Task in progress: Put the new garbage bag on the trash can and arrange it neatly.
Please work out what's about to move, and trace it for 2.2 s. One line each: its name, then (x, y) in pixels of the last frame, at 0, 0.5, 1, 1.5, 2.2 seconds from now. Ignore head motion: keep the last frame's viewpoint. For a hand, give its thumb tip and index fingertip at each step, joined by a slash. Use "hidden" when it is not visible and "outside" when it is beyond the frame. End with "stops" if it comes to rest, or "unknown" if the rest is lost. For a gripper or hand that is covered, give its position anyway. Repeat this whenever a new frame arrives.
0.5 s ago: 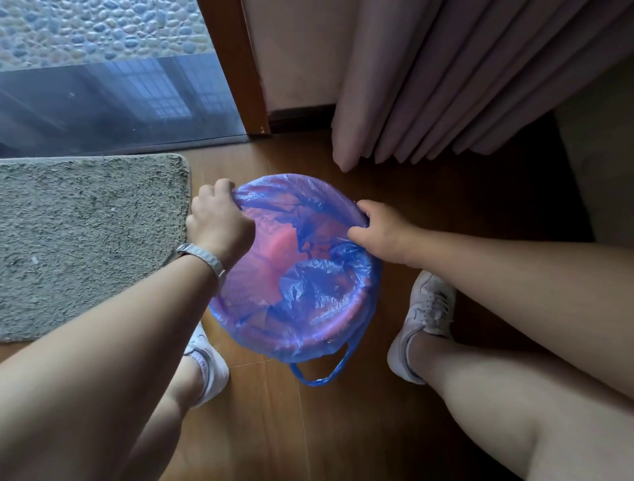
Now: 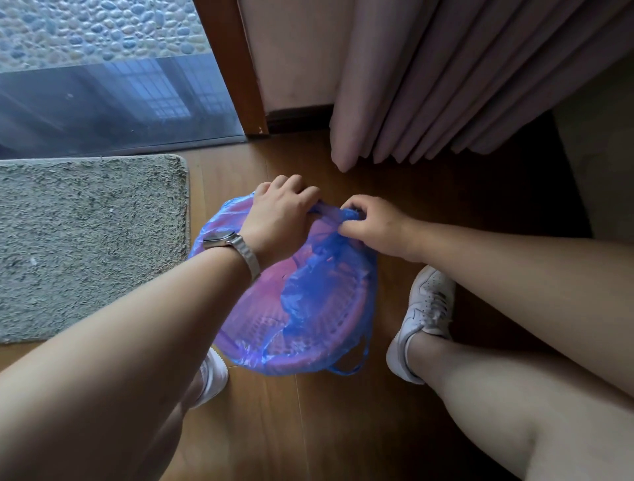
pink plastic trash can: (284, 283) (273, 290) (287, 283) (287, 301) (333, 224)
blue translucent garbage bag: (292, 282) (285, 288) (295, 279) (297, 296) (332, 215)
left hand: (316, 210)/(314, 200) (284, 207)/(280, 198) (276, 206)/(277, 200) (321, 230)/(312, 219) (284, 169)/(274, 177)
right hand: (339, 229)/(341, 225) (334, 222)/(332, 220) (335, 228)/(337, 219) (324, 243)/(328, 237) (362, 207)/(362, 187)

